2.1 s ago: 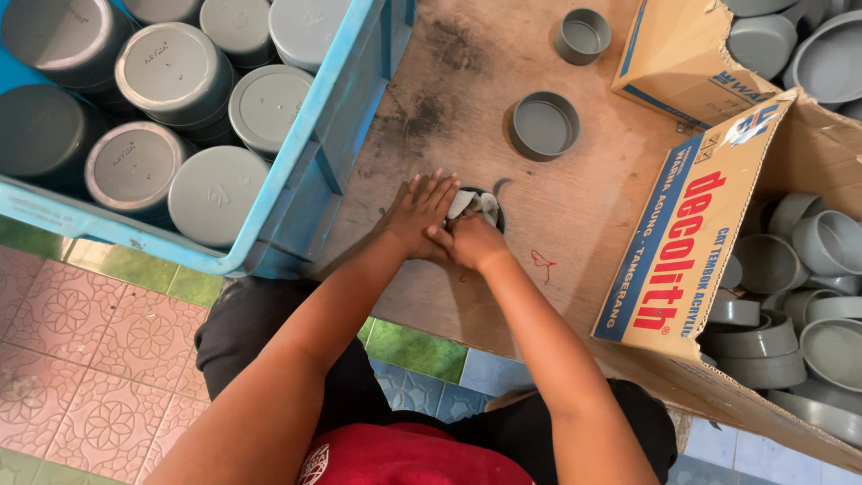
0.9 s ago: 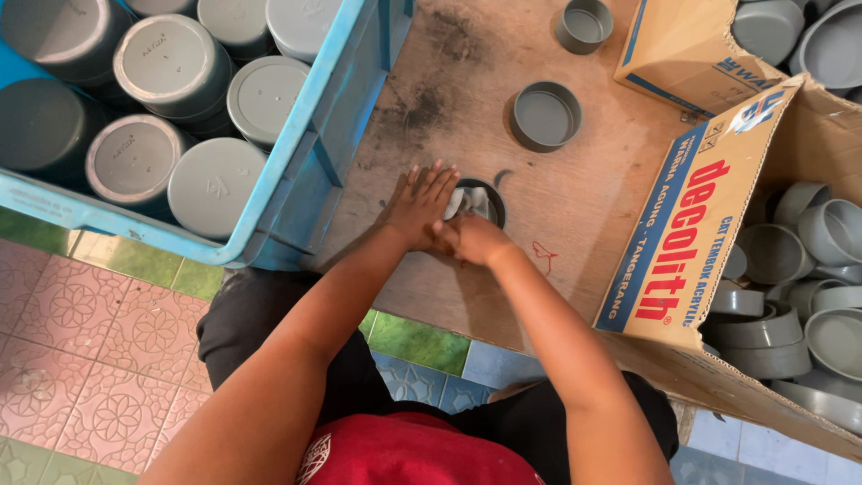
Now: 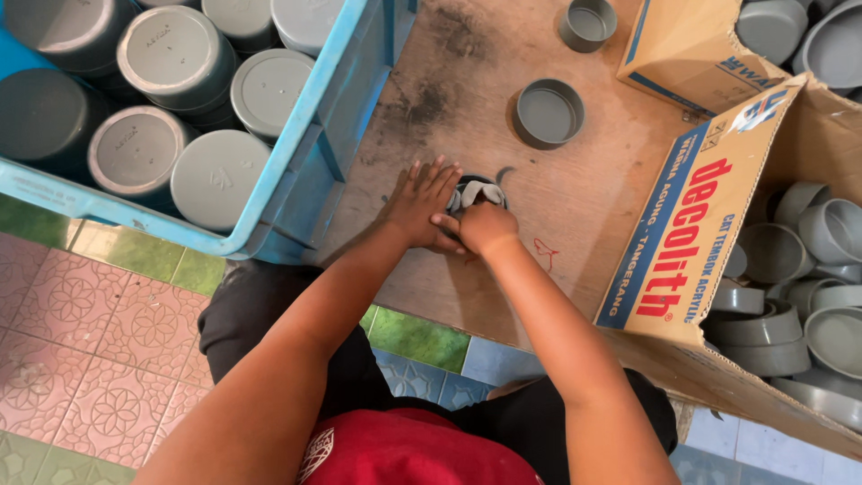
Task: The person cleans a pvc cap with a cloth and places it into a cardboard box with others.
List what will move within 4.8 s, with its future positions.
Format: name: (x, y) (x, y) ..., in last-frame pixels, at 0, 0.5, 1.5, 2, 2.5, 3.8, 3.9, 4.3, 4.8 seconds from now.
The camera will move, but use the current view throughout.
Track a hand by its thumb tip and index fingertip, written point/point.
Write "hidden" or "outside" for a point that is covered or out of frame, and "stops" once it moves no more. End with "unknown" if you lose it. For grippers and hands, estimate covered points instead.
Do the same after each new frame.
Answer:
left hand: (460, 251)/(460, 170) (452, 242)/(458, 171) (448, 241)/(462, 167) (454, 246)/(461, 169) (459, 247)/(460, 170) (451, 235)/(460, 167) (458, 246)/(460, 168) (463, 249)/(459, 168) (447, 228)/(458, 168)
right hand: (435, 218)/(470, 228) (438, 224)/(461, 254) (436, 220)/(472, 257) (427, 213)/(449, 223) (446, 226)/(471, 240) (429, 221)/(456, 246) (428, 222)/(465, 247) (439, 211)/(471, 230) (418, 227)/(443, 231)

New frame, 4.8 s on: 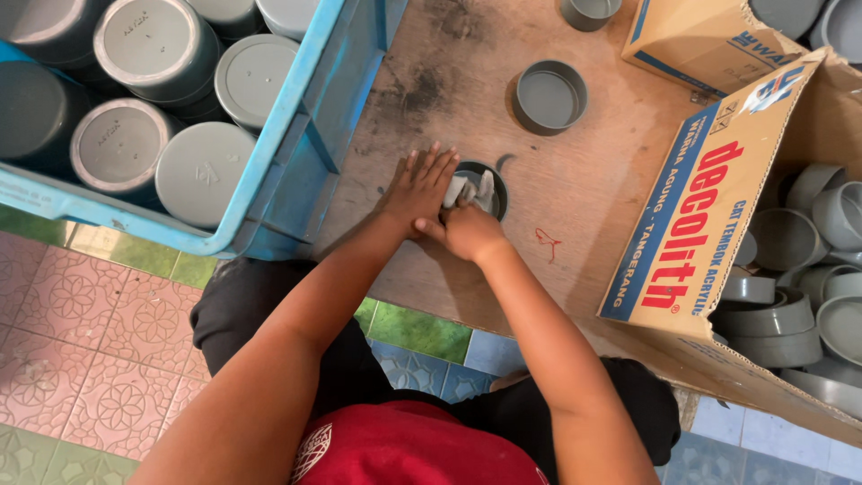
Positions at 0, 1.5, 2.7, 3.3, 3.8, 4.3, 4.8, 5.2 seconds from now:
left hand: (446, 218)/(456, 156) (451, 227)/(459, 156) (446, 218)/(458, 153) (450, 213)/(458, 155) (459, 235)/(457, 155) (447, 221)/(457, 153) (439, 204)/(461, 158) (450, 232)/(462, 158)
right hand: (415, 219)/(441, 222) (426, 230)/(470, 236) (422, 221)/(464, 237) (427, 224)/(470, 244) (437, 208)/(459, 239) (429, 209)/(455, 234) (425, 226)/(465, 240) (429, 208)/(451, 218)

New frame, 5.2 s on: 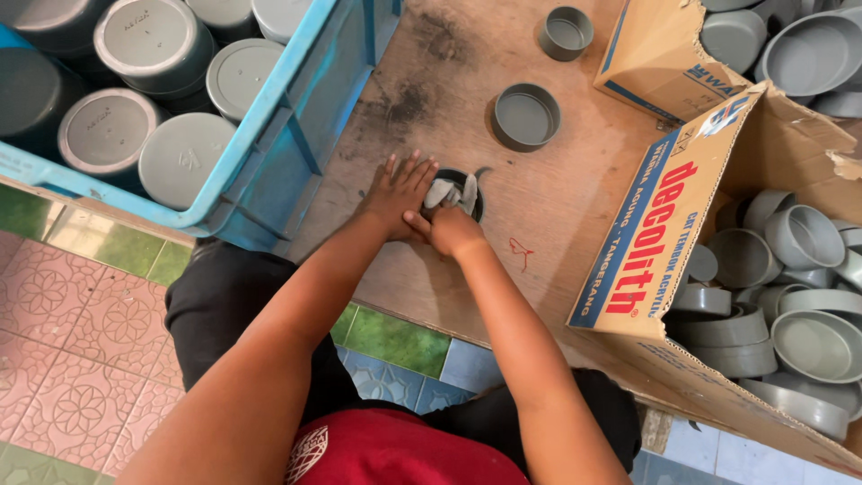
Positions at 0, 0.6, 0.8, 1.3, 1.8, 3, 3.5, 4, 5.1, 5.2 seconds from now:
light gray cloth glove: (453, 195) (444, 180) (451, 183) (443, 177) (443, 202) (428, 197) (441, 211) (502, 233) (512, 235) (512, 235)
left hand: (424, 235)/(438, 165) (424, 237)/(434, 163) (428, 239)/(433, 163) (432, 240)/(433, 164) (437, 241)/(432, 163) (423, 219)/(432, 162) (441, 244)/(434, 164) (436, 247)/(427, 169) (421, 233)/(448, 150) (417, 230)/(449, 155)
right hand: (403, 209)/(426, 223) (395, 209)/(426, 227) (420, 221)/(446, 228) (410, 216)/(426, 213) (428, 258)/(431, 228) (393, 217)/(417, 224) (460, 249)/(448, 216) (483, 267)/(506, 218) (435, 243)/(451, 159) (430, 245)/(449, 166)

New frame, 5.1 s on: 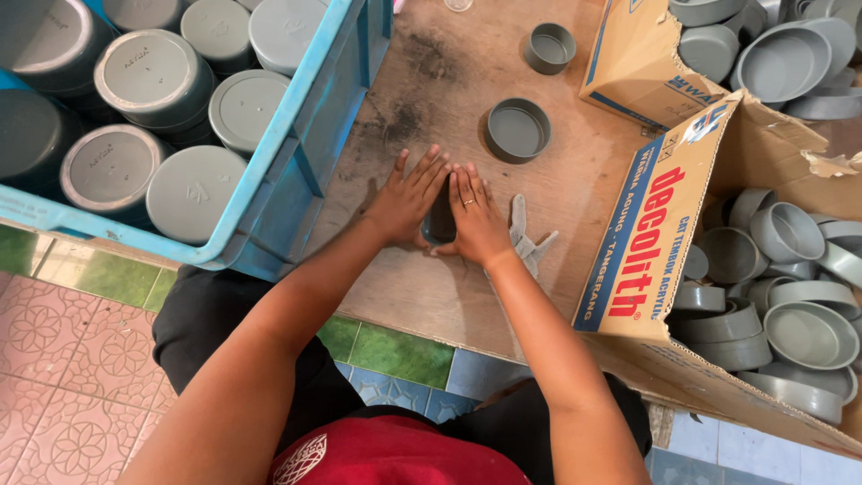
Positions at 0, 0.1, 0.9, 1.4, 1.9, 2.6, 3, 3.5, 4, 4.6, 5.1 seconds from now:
gray PVC cap: (439, 216) (439, 218) (453, 205) (436, 225) stops
light gray cloth glove: (525, 247) (525, 247) (525, 247) (525, 247) (525, 247) (516, 242) (485, 231) (482, 229) (483, 232) (480, 229) (475, 237)
left hand: (425, 249)/(449, 167) (420, 246)/(451, 172) (451, 265)/(444, 183) (430, 283)/(420, 212) (435, 266)/(427, 202) (444, 261)/(436, 203) (442, 265)/(429, 200) (433, 270)/(430, 202) (432, 270)/(432, 203) (430, 271)/(433, 202) (430, 264)/(431, 202)
right hand: (439, 257)/(451, 175) (434, 259)/(450, 182) (445, 214)/(459, 189) (406, 262)/(422, 232) (443, 268)/(480, 215) (479, 244)/(489, 237) (442, 237)/(439, 214) (422, 268)/(440, 223) (426, 261)/(434, 232) (423, 249)/(435, 219) (416, 255)/(431, 223)

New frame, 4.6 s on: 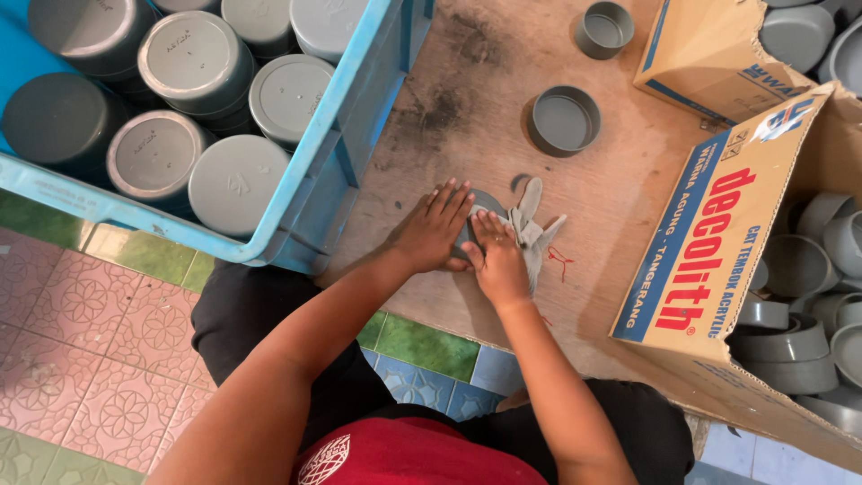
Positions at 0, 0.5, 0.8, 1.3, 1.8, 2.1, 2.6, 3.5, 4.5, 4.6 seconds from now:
light gray cloth glove: (527, 233) (522, 241) (518, 242) (514, 245) (511, 245) (503, 258) (506, 249) (517, 232) (526, 227) (526, 231)
right hand: (460, 246)/(473, 215) (452, 253)/(468, 220) (454, 260)/(473, 225) (460, 266)/(470, 236) (455, 261)/(470, 230) (439, 293)/(455, 255) (443, 272)/(465, 238) (451, 242)/(473, 210) (465, 226)/(485, 198) (457, 250)/(478, 217)

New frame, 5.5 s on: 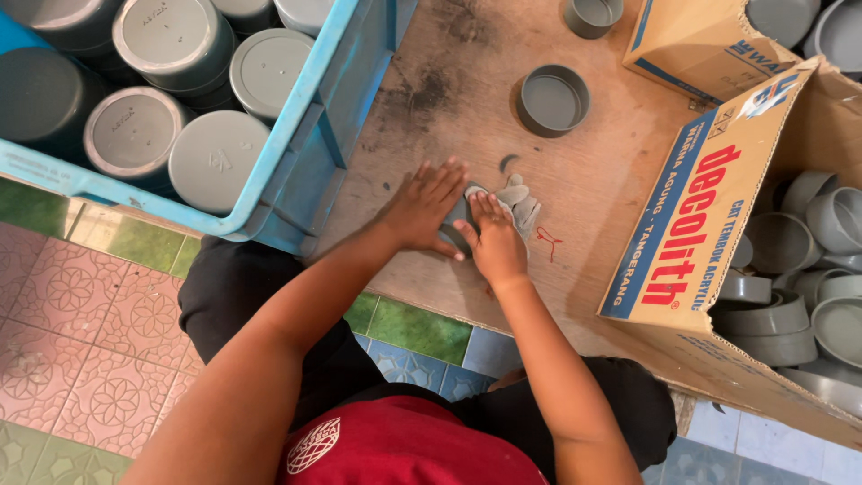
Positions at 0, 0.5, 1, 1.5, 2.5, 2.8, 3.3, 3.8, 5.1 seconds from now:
left hand: (461, 261)/(468, 180) (459, 265)/(444, 181) (452, 264)/(447, 179) (439, 261)/(460, 178) (439, 266)/(448, 176) (443, 264)/(450, 175) (433, 253)/(459, 179) (452, 256)/(440, 174) (443, 268)/(449, 178)
right hand: (454, 224)/(472, 196) (449, 221)/(467, 193) (442, 232)/(462, 201) (439, 235)/(457, 207) (430, 257)/(449, 220) (438, 223)/(459, 190) (440, 225)/(463, 196) (442, 222)/(464, 193) (439, 234)/(452, 200)

